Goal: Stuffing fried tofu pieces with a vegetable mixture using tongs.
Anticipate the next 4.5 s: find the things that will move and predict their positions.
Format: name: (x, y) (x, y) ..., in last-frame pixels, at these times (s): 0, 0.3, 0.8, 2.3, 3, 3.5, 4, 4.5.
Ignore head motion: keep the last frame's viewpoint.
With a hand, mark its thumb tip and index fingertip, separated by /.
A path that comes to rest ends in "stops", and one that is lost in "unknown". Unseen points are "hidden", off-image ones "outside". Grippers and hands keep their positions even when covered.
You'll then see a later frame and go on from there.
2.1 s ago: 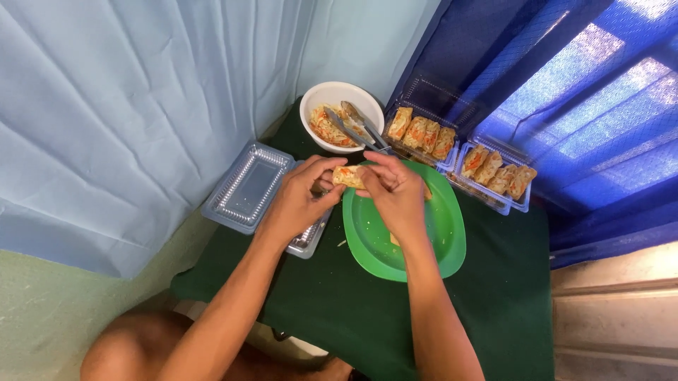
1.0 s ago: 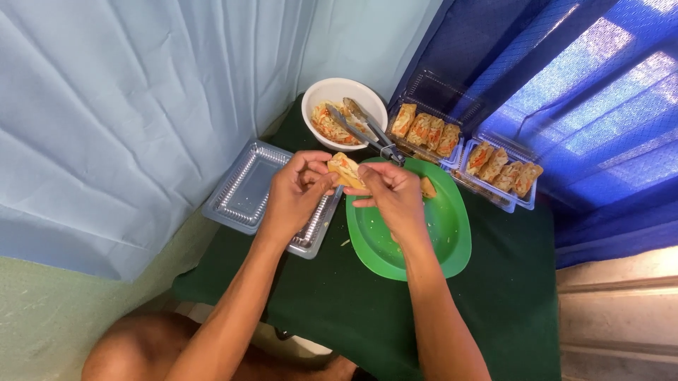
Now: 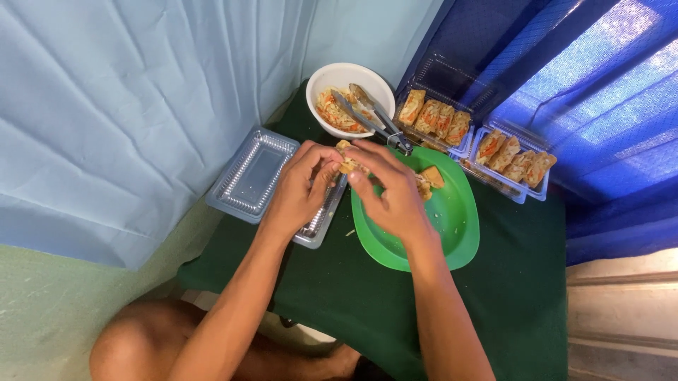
stuffed fried tofu piece: (351, 160) (351, 163) (352, 164) (345, 164) (346, 160) (339, 130) (337, 82) (334, 83)
metal tongs: (371, 115) (371, 115) (371, 115) (371, 115) (371, 115) (371, 115) (379, 107) (403, 71)
left hand: (335, 163)/(341, 161) (334, 162)/(340, 160) (335, 161)/(342, 157) (332, 165)/(334, 146) (336, 165)/(335, 143) (334, 141)/(323, 119) (332, 87)/(322, 74) (330, 89)/(317, 73)
right hand: (353, 173)/(344, 150) (346, 180)/(345, 152) (348, 175)/(342, 162) (344, 178)/(349, 164) (377, 156)/(369, 157) (390, 145)/(389, 143) (392, 139)/(401, 115) (407, 61)/(421, 63)

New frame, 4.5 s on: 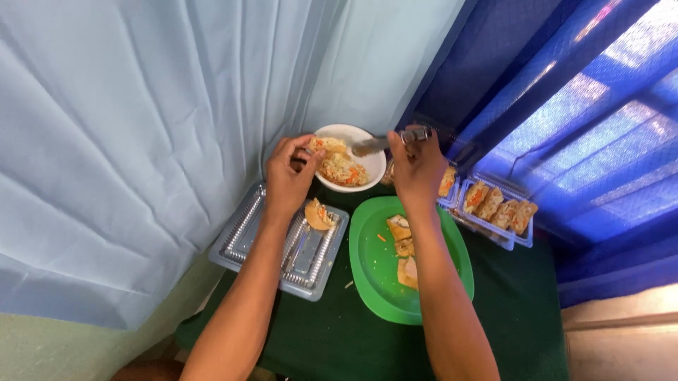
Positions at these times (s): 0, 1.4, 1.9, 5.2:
stuffed fried tofu piece: (328, 146) (331, 157) (347, 222) hidden
metal tongs: (390, 141) (372, 171) (384, 171) (384, 171)
left hand: (325, 152)/(313, 137) (324, 164)/(317, 149) (345, 234)/(334, 218) (329, 259)/(340, 244)
right hand: (393, 131)/(406, 130) (387, 177)/(406, 168) (388, 247)/(390, 225) outside

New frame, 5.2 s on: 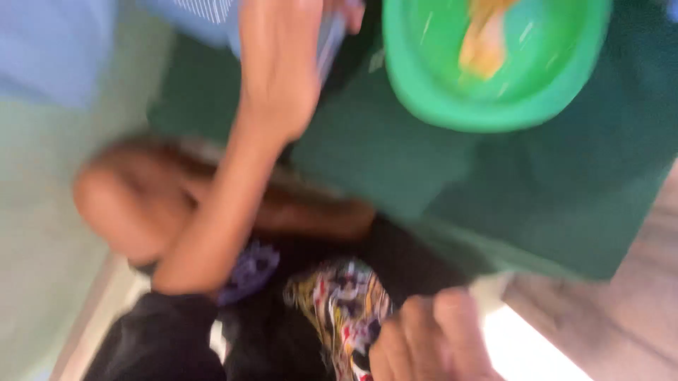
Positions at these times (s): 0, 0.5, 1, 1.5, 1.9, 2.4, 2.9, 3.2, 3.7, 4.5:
left hand: (316, 11)/outside (364, 38)/(402, 4) outside (528, 23)/outside outside outside outside (308, 12)/outside (307, 20)/outside outside
right hand: outside/(476, 377) (512, 161)/(558, 120) outside outside outside outside outside outside outside outside

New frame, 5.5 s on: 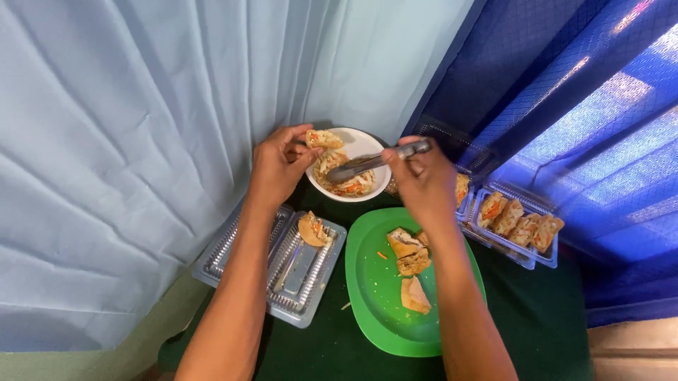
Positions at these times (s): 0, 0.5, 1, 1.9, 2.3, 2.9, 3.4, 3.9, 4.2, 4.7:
stuffed fried tofu piece: (323, 140) (329, 144) (330, 150) (325, 144) (323, 148) (329, 154) (330, 157) (328, 151) (330, 154) (331, 157)
metal tongs: (378, 160) (387, 153) (431, 139) (426, 139) (403, 152) (411, 141) (404, 147) (405, 155) (414, 151) (412, 144)
left hand: (323, 151)/(311, 127) (326, 155)/(314, 131) (324, 163)/(315, 137) (317, 158)/(310, 132) (318, 160)/(310, 136) (322, 166)/(315, 142) (326, 169)/(321, 145) (321, 163)/(315, 139) (321, 167)/(316, 143) (327, 171)/(321, 147)
right hand: (389, 150)/(404, 144) (393, 147)/(406, 142) (455, 130)/(461, 126) (452, 132)/(458, 128) (411, 145)/(420, 139) (440, 132)/(445, 127) (433, 134)/(433, 133) (409, 149)/(423, 141) (423, 146)/(434, 139) (445, 132)/(449, 129)

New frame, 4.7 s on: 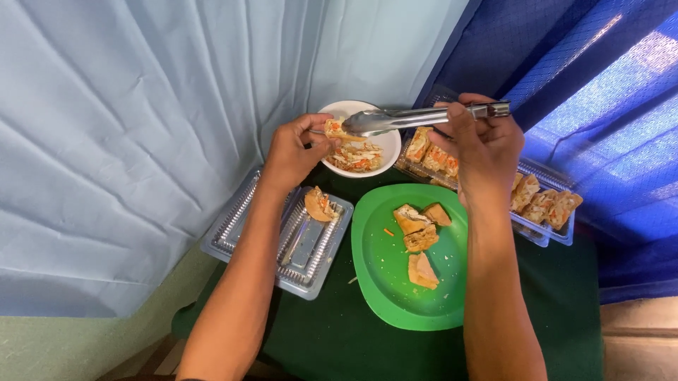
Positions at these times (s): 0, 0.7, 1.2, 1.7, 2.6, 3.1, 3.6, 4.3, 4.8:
stuffed fried tofu piece: (339, 130) (326, 119) (328, 123) (333, 125) (328, 128) (323, 131) (323, 117) stops
metal tongs: (425, 116) (417, 127) (407, 116) (444, 97) (427, 109) (401, 121) (403, 128) (412, 122) (410, 124)
left hand: (335, 145)/(329, 121) (323, 134)/(313, 111) (322, 134)/(313, 112) (325, 137)/(317, 112) (321, 140)/(313, 114) (328, 142)/(321, 117) (317, 131)/(307, 108) stops
right hand: (462, 102)/(465, 99) (436, 119)/(450, 113) (418, 107)/(430, 100) (464, 82)/(474, 76) (454, 101)/(460, 96) (435, 109)/(440, 106) (428, 118)/(438, 114) (430, 115)/(444, 110) (418, 118)/(432, 109)

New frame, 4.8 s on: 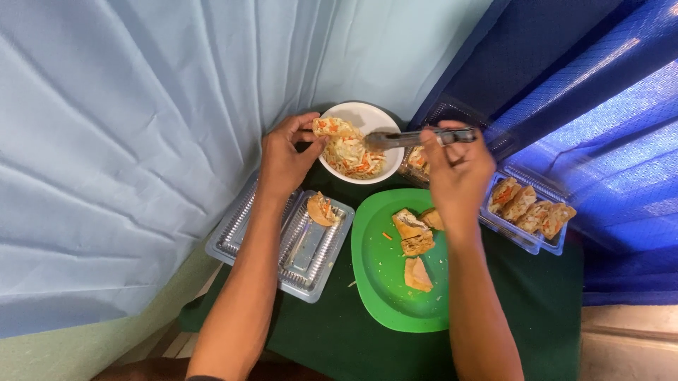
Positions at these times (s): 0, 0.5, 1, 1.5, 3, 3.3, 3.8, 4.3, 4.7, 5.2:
stuffed fried tofu piece: (333, 128) (336, 133) (336, 128) (342, 138) (344, 139) (347, 139) (341, 143) (327, 127) (328, 127) (335, 134)
metal tongs: (420, 138) (453, 132) (401, 145) (440, 135) (432, 134) (432, 131) (410, 137) (437, 136) (431, 138) (423, 140)
left hand: (327, 141)/(318, 116) (330, 143)/(321, 119) (329, 141)/(320, 115) (336, 152)/(329, 126) (350, 154)/(343, 126) (350, 155)/(344, 125) (352, 158)/(348, 126) (334, 146)/(324, 117) stops
right hand: (428, 133)/(443, 124) (472, 123)/(486, 119) (404, 142)/(419, 132) (471, 130)/(476, 122) (475, 129)/(472, 135) (473, 128)/(471, 132) (451, 127)/(447, 138) (463, 131)/(470, 131) (445, 133)/(460, 125) (438, 134)/(448, 127)

